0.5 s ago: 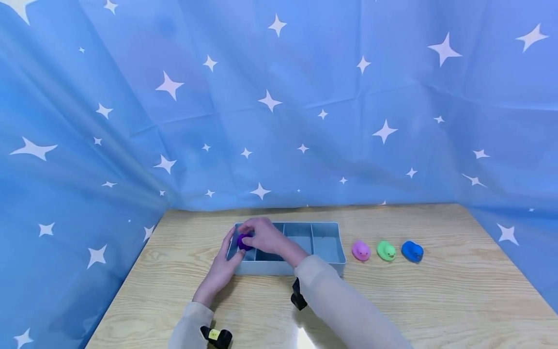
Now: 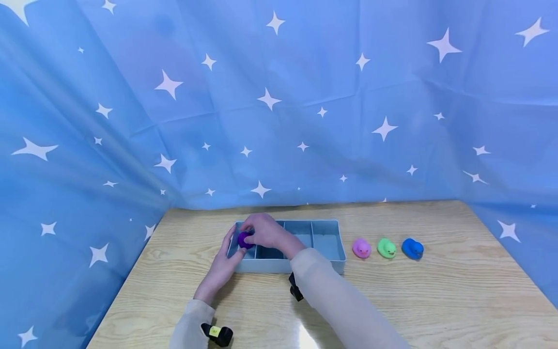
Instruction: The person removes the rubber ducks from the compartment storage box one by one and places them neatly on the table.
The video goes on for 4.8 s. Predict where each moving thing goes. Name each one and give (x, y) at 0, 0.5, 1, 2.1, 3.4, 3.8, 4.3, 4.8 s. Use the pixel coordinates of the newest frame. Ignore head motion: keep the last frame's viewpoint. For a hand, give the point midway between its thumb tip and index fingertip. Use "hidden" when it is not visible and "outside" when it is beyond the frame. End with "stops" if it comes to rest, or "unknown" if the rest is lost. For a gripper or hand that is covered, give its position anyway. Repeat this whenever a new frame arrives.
purple rubber duck: (245, 240) (244, 240) (245, 241) (242, 245) (254, 226) (269, 223) (298, 221) (332, 221)
right hand: (249, 237) (248, 238) (250, 242) (245, 248) (259, 224) (276, 223) (305, 222) (339, 223)

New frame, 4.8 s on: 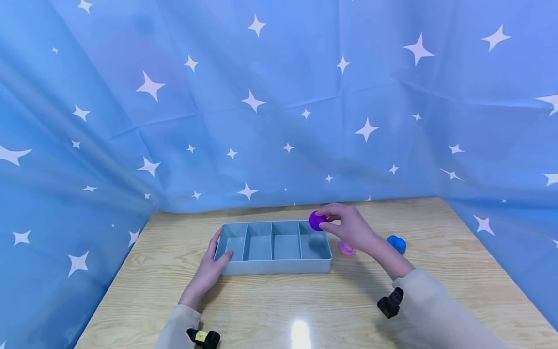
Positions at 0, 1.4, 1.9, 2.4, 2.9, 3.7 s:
purple rubber duck: (317, 220) (407, 224) (418, 238) (418, 243) stops
right hand: (325, 222) (417, 224) (428, 238) stops

